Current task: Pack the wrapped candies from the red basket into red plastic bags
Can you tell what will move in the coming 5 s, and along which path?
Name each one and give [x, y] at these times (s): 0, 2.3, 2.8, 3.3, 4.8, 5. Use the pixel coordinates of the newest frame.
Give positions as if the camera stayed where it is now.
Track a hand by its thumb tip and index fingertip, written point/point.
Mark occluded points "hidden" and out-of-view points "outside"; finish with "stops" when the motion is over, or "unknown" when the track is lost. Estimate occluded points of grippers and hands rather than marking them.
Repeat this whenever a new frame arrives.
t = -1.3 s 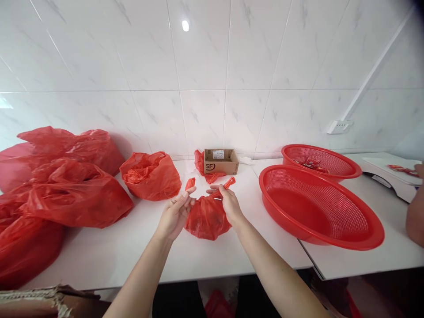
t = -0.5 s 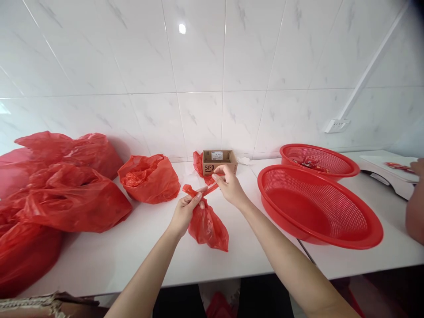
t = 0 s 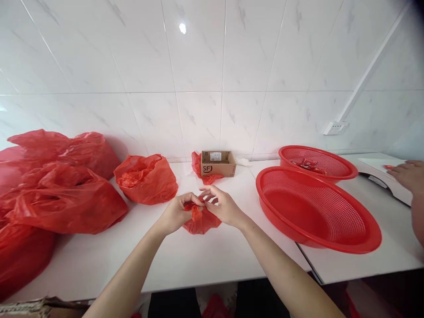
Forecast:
red plastic bag with handles: hidden hidden [136, 172] [173, 175] [217, 223] [220, 211]
right hand: [207, 203]/[201, 192] [209, 236]/[210, 243] [210, 234]/[212, 243] [214, 210]/[208, 209] [264, 194]/[257, 195] [264, 209]/[245, 208]

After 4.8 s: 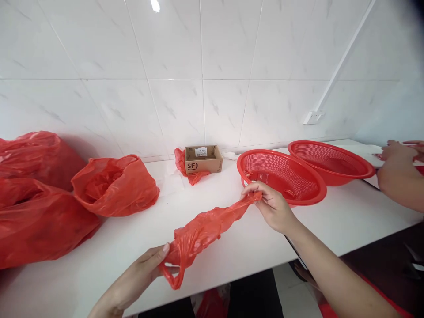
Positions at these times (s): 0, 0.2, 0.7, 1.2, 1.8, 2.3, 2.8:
red plastic bag with handles: [202, 231] [205, 219] [197, 210] [211, 231] [209, 236] [210, 250] [211, 266]
red plastic basket: [281, 178] [281, 178] [281, 178] [281, 178] [285, 178] [274, 199] [273, 198]
handful of red wrapped candies: [258, 177] [258, 177] [258, 177] [258, 177] [258, 177] [246, 189] [249, 178]
left hand: [171, 248]/[182, 255] [156, 229]/[157, 217] [163, 213]/[167, 215] [178, 229]/[187, 224] [176, 248]/[178, 225] unknown
right hand: [252, 194]/[244, 195] [252, 210]/[232, 213] [254, 229]/[238, 243] [214, 228]/[201, 227] [268, 203]/[258, 192] [250, 190]/[242, 176] [252, 179]/[241, 176]

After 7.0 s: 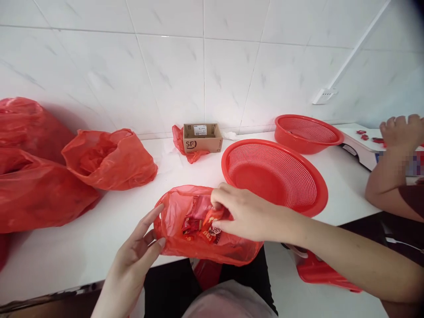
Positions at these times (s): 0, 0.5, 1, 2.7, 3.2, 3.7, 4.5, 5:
red plastic bag with handles: [204, 226] [203, 223] [229, 217] [215, 197] [135, 198] [160, 199] [151, 201] [155, 208]
handful of red wrapped candies: [195, 222] [195, 221] [224, 225] [219, 198] hidden hidden hidden hidden
small bunch of red and orange wrapped candies: [213, 218] [212, 226] [231, 226] hidden hidden hidden hidden hidden
left hand: [165, 233]/[161, 206] [157, 234]/[154, 217] [188, 229]/[188, 221] [171, 199]/[180, 190] [109, 98]/[118, 119] [121, 137]/[120, 145] [142, 229]/[134, 227] [147, 177]/[133, 165]
right hand: [222, 219]/[225, 212] [258, 212]/[254, 196] [270, 191]/[271, 174] [260, 122]/[257, 106] [237, 115]/[237, 100] unknown

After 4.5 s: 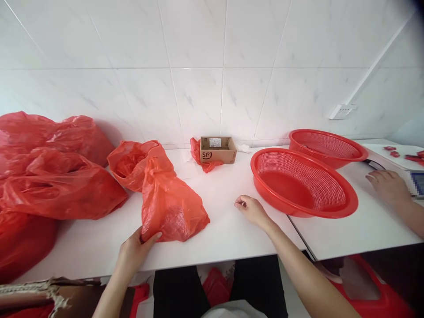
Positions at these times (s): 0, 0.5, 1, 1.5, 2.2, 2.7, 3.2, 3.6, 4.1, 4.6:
red plastic bag with handles: [170, 205] [175, 210] [176, 210] [198, 218] [206, 203] [211, 205] [211, 212] [207, 209] [215, 210] [216, 217]
left hand: [161, 229]/[154, 227] [172, 182]/[161, 171] [159, 169]/[159, 181] [202, 195]/[198, 197] [208, 162]/[208, 178] [203, 187]/[210, 186] [198, 190]/[206, 182] [179, 202]/[193, 209] [201, 198]/[199, 182] [205, 214]/[207, 196]
right hand: [234, 207]/[232, 208] [213, 202]/[213, 200] [186, 156]/[185, 161] [176, 162]/[177, 170] [217, 162]/[216, 166] [213, 166]/[204, 161] [222, 174]/[224, 181] [226, 171]/[231, 176] [214, 184]/[219, 175] [231, 206]/[230, 208]

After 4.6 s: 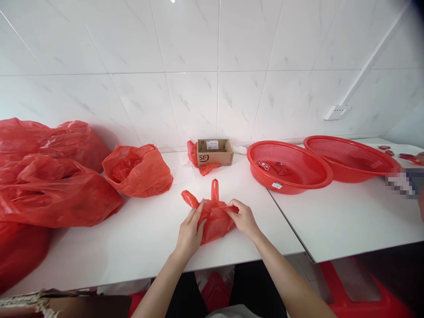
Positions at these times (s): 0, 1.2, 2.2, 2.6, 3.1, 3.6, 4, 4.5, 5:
red plastic bag with handles: [213, 221] [213, 222] [216, 222] [210, 218] [202, 202] [206, 213] [203, 214] [212, 217] [212, 219]
left hand: [202, 218]/[204, 199] [199, 216]/[203, 201] [206, 215]/[205, 198] [200, 211]/[203, 204] [187, 194]/[188, 187] [203, 179]/[204, 188] [191, 180]/[190, 192] [207, 191]/[210, 194] [207, 196]/[210, 194]
right hand: [228, 209]/[227, 211] [229, 216]/[225, 215] [219, 200]/[216, 197] [214, 182]/[217, 180] [218, 169]/[222, 165] [201, 179]/[209, 157] [222, 205]/[210, 207] [220, 177]/[212, 183] [218, 205]/[219, 200]

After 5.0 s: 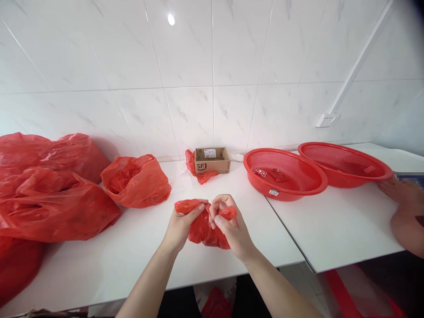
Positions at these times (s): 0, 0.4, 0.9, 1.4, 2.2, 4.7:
red plastic bag with handles: [208, 228] [208, 226] [208, 239] [201, 245] [203, 245] hidden
left hand: [203, 205]/[207, 203] [207, 223]/[205, 217] [203, 216]/[202, 208] [199, 214]/[204, 212] [199, 222]/[204, 213] [23, 210]/[26, 216]
right hand: [213, 214]/[215, 208] [217, 208]/[214, 202] [207, 216]/[210, 212] [207, 214]/[204, 212] [210, 213]/[208, 214] [208, 237]/[212, 244]

